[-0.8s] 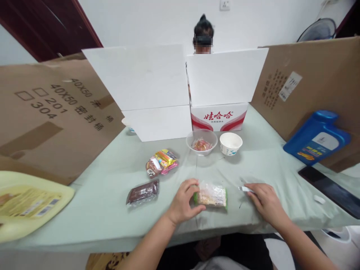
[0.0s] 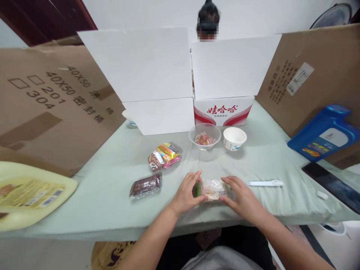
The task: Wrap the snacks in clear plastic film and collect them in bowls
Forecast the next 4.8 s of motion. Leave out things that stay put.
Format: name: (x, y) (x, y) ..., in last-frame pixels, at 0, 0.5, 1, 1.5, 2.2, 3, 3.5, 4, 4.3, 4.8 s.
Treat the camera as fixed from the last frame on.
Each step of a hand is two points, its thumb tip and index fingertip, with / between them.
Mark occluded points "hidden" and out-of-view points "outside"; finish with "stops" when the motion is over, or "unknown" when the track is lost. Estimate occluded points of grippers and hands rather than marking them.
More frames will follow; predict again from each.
green-edged wafer snack pack: (212, 189) (213, 186) (213, 185) (214, 186) (210, 185) (209, 163) (202, 136) (204, 139) stops
clear plastic film sheet: (212, 188) (214, 183) (214, 188) (215, 206) (215, 206) hidden hidden (204, 193) (207, 193) (209, 184)
left hand: (208, 197)/(204, 172) (191, 183)/(190, 179) (197, 193)/(201, 195) (197, 198)/(202, 194) (208, 218)/(199, 182) unknown
right hand: (222, 194)/(222, 179) (248, 178)/(246, 175) (230, 193)/(224, 185) (234, 202)/(233, 203) (216, 192)/(208, 179) (213, 168)/(208, 158) (201, 139)/(200, 133) (214, 194)/(212, 169) (239, 220)/(227, 192) (243, 186)/(238, 180)

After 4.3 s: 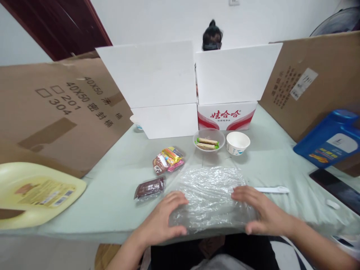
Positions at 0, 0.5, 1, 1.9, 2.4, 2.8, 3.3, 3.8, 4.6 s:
clear plastic film sheet: (210, 198) (212, 189) (212, 189) (220, 191) (210, 192) (212, 201) (211, 194) (212, 192) (233, 213)
left hand: (187, 227)/(190, 203) (182, 194)/(183, 193) (182, 191)/(180, 178) (200, 205)/(202, 187) (196, 208)/(194, 184) (182, 220)/(187, 218) (180, 198)/(182, 196) (191, 196)/(193, 188) (219, 198)/(223, 185)
right hand: (242, 228)/(230, 198) (247, 192)/(241, 186) (243, 176)/(242, 170) (244, 170)/(242, 168) (228, 207)/(225, 178) (253, 224)/(244, 217) (246, 196)/(241, 195) (228, 198)/(225, 184) (262, 256)/(248, 253)

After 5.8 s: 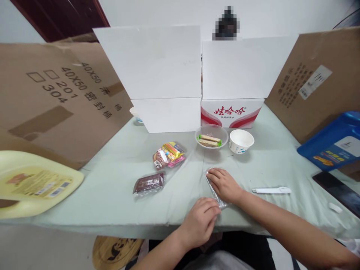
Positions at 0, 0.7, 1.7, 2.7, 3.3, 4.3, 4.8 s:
yellow snack pack: (172, 151) (172, 151) (172, 151) (172, 151) (172, 151) (180, 152) (212, 185)
white utility knife: (272, 191) (272, 191) (272, 191) (272, 191) (272, 191) (264, 191) (262, 189)
clear plastic film sheet: (217, 191) (219, 187) (215, 180) (236, 138) hidden hidden hidden
clear plastic film sheet: (172, 151) (172, 151) (172, 151) (172, 151) (172, 151) (180, 152) (212, 184)
left hand: (214, 216)/(223, 213) (213, 189)/(214, 183) (207, 187)/(217, 182) (210, 186)/(212, 188) (212, 192)/(214, 187) (166, 150)/(169, 149) (204, 189)/(202, 177)
right hand: (211, 182)/(206, 177) (232, 218)/(223, 209) (218, 174)/(218, 176) (237, 139)/(236, 137) (254, 169)/(252, 168) (260, 193)/(256, 184) (263, 192)/(257, 185)

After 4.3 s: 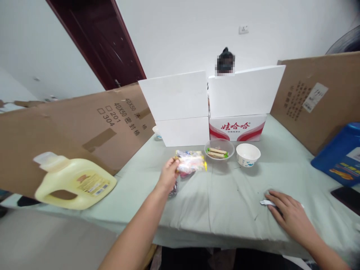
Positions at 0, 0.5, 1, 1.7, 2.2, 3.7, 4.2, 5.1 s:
yellow snack pack: (191, 162) (220, 194) (223, 196) (220, 195) (232, 198) (239, 197) (215, 145) (217, 146)
white utility knife: (272, 203) (269, 201) (252, 195) (285, 206) stops
clear plastic film sheet: (191, 162) (220, 193) (223, 194) (220, 190) (226, 196) (228, 209) (232, 206) (226, 210)
left hand: (179, 159)/(182, 159) (211, 196)/(209, 185) (212, 197)/(213, 187) (201, 186)/(202, 186) (205, 201)/(205, 200) (217, 223)/(210, 189) (218, 223)/(212, 190) (211, 192)/(209, 177)
right hand: (268, 206)/(265, 197) (270, 203)/(265, 198) (238, 196)/(237, 196) (237, 186)/(233, 186) (248, 196)/(243, 195) (246, 205)/(230, 189) (216, 146)/(214, 140) (231, 188)/(230, 178)

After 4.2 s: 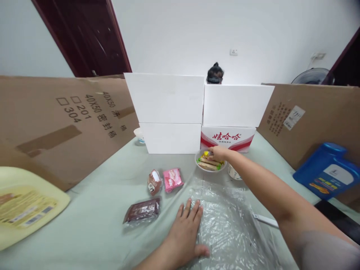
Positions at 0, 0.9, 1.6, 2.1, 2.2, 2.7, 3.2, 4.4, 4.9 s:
clear plastic film sheet: (226, 229) (219, 234) (218, 236) (218, 237) (222, 237) (221, 221) (215, 206) (220, 207) (217, 209)
left hand: (211, 254)/(203, 209) (202, 212)/(200, 193) (199, 206)/(196, 192) (199, 211)/(198, 206) (205, 255)/(200, 245) (184, 237)/(183, 246) (188, 192)/(189, 186) (188, 228)/(190, 232) (188, 202)/(189, 201)
right hand: (210, 157)/(207, 150) (224, 205)/(223, 193) (219, 214)/(225, 189) (239, 225)/(233, 204) outside/(241, 238) (267, 231)/(260, 232) (243, 193)/(241, 190) (251, 223)/(248, 225) (248, 205)/(243, 204)

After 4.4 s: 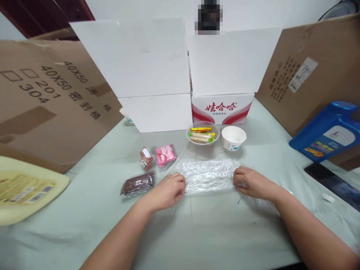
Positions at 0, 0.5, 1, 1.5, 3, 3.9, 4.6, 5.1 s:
clear plastic film sheet: (209, 175) (208, 178) (207, 176) (206, 177) (199, 193) (208, 205) (204, 189) (206, 185)
left hand: (178, 195)/(181, 198) (179, 174)/(180, 173) (201, 193)/(202, 174) (205, 202)/(208, 185) (190, 180)/(189, 171) (207, 202)/(214, 190) (195, 191)/(205, 171) (202, 195)/(201, 193)
right hand: (239, 187)/(236, 188) (237, 172)/(234, 172) (218, 200)/(212, 174) (238, 186)/(234, 180) (208, 220)/(200, 198) (213, 230)/(212, 221) (207, 179)/(208, 179) (209, 172)/(212, 173)

